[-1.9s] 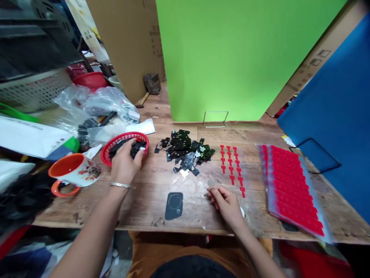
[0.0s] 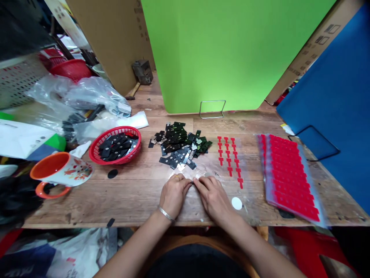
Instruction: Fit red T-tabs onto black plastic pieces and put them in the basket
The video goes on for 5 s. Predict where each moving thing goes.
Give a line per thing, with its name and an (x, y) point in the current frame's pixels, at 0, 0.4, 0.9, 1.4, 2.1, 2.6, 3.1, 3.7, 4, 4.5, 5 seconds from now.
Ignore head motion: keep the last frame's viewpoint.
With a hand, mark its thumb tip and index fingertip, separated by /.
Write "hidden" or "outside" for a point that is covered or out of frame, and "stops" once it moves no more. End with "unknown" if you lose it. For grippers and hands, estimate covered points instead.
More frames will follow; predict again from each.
black plastic piece: (192, 182) (193, 181) (214, 171) (219, 165) (219, 164) (207, 184) stops
red T-tab: (230, 171) (230, 171) (230, 171) (231, 167) (242, 166) (215, 185) (214, 185) stops
left hand: (191, 183)/(192, 185) (191, 183)/(192, 184) (218, 173)/(216, 174) (225, 165)/(221, 165) (225, 168)/(222, 165) (213, 192)/(211, 180) (214, 192)/(212, 181) (216, 193)/(214, 182) (215, 189)/(213, 182) (216, 189)/(214, 181) (217, 190)/(216, 181)
right hand: (201, 190)/(193, 178) (201, 190)/(192, 178) (239, 169)/(235, 170) (234, 169)/(230, 168) (240, 169)/(242, 167) (214, 185)/(218, 184) (213, 187)/(216, 185) (213, 187)/(216, 185) (212, 187)/(215, 185) (218, 184)/(217, 185) (218, 182)/(218, 184)

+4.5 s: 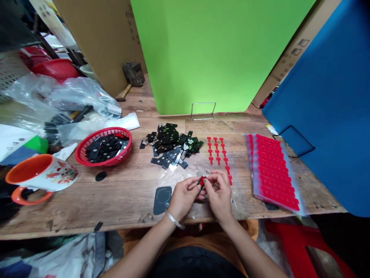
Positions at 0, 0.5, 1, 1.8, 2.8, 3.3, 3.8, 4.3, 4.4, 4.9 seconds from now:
black plastic piece: hidden hidden hidden hidden (185, 186) (185, 187) (185, 178) (217, 170) (217, 170) (215, 173)
left hand: (206, 185)/(205, 179) (207, 186)/(206, 178) (207, 188)/(208, 181) (150, 156)/(150, 152) (186, 192)/(187, 181) (181, 187)/(183, 188) (183, 182)/(183, 180) (221, 172)/(216, 172) (221, 170)/(215, 171) (218, 169)/(213, 170)
right hand: (208, 181)/(207, 182) (208, 179)/(208, 181) (207, 180)/(206, 180) (210, 179)/(205, 181) (196, 183)/(195, 182) (191, 188)/(186, 184) (215, 181)/(209, 176) (232, 180)/(230, 181) (232, 180)/(229, 181) (230, 182)/(228, 182)

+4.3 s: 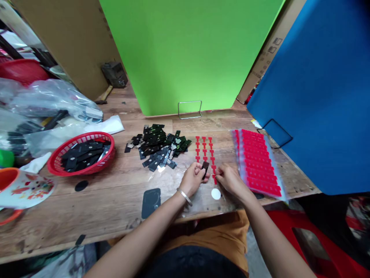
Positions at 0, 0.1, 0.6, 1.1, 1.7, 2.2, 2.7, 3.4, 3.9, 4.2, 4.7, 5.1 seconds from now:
black plastic piece: (205, 168) (205, 168) (203, 171) (203, 170) (200, 176) (194, 183) (195, 183) (195, 180) (195, 182) stops
red T-tab: (215, 179) (215, 179) (214, 176) (216, 176) (206, 174) (195, 180) stops
left hand: (208, 169)/(203, 170) (208, 167)/(203, 168) (206, 167)/(201, 168) (205, 168)/(201, 167) (202, 181)/(201, 173) (199, 187)/(197, 180) (199, 185)/(198, 179) (199, 183)/(197, 180) (200, 183)/(198, 181) (199, 184)/(198, 181) (199, 184)/(199, 181) (196, 183)/(196, 181)
right hand: (220, 175)/(218, 177) (220, 176)/(217, 177) (217, 178)/(216, 178) (220, 176)/(220, 177) (206, 176)/(212, 174) (198, 182)/(203, 179) (198, 181)/(203, 179) (198, 181)/(201, 180) (203, 178)/(203, 180) (202, 177)/(202, 179) (201, 177)/(206, 172) (203, 174)/(201, 183)

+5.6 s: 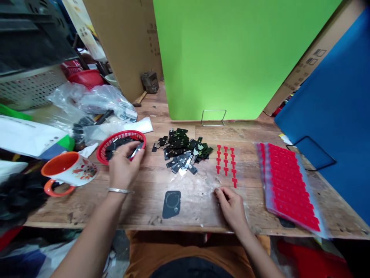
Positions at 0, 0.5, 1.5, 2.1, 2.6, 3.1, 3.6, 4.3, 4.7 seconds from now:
black plastic piece: hidden (171, 162) (188, 191) (190, 190) (214, 181) (224, 173) (223, 172) (216, 189) (208, 195)
red T-tab: (235, 181) (235, 181) (235, 181) (235, 181) (235, 181) (235, 181) (236, 179) (224, 189) (213, 195)
right hand: (218, 190)/(216, 196) (217, 191)/(215, 196) (193, 191)/(188, 192) (206, 186)/(202, 184) (239, 180)/(236, 181) (240, 180)/(236, 180) (241, 180)/(238, 181) (224, 190)/(229, 189) (213, 196)/(216, 195)

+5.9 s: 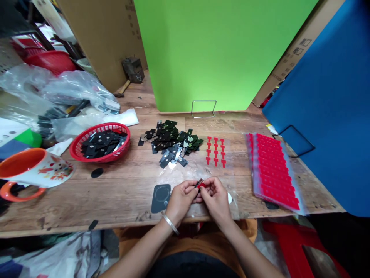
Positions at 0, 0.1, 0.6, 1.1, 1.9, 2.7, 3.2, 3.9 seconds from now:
black plastic piece: hidden hidden hidden hidden hidden (185, 175) (193, 189) (195, 166)
left hand: (204, 189)/(201, 184) (204, 188)/(200, 184) (206, 189)/(203, 183) (206, 190)/(204, 185) (118, 142)/(114, 132) (176, 179)/(179, 178) (190, 192)/(193, 188) (198, 161)/(193, 161)
right hand: (202, 187)/(204, 186) (202, 187)/(204, 186) (208, 182)/(208, 184) (205, 182)/(209, 183) (209, 183)/(204, 187) (204, 182)/(197, 185) (202, 188)/(197, 190) (211, 158)/(209, 159)

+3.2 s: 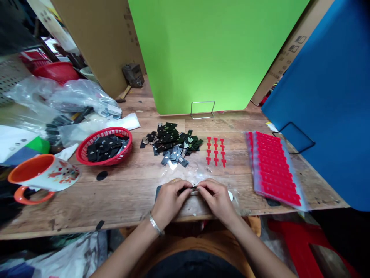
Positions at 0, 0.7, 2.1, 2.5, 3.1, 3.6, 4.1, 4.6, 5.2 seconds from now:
black plastic piece: (194, 188) (195, 165) (199, 181) (199, 184) stops
red T-tab: (209, 160) (208, 160) (204, 181) stops
left hand: (190, 191)/(193, 187) (198, 161)/(193, 161) (202, 190)/(201, 180) (202, 190)/(201, 181) (203, 190)/(202, 181) (203, 190)/(202, 181) (203, 190)/(202, 181) (204, 188)/(202, 181) (206, 186)/(203, 181)
right hand: (202, 187)/(197, 189) (211, 158)/(209, 159) (203, 183)/(207, 181) (202, 184)/(205, 181) (202, 183)/(206, 181) (203, 183)/(206, 181) (202, 183)/(206, 181) (203, 183)/(205, 181) (209, 183)/(206, 183)

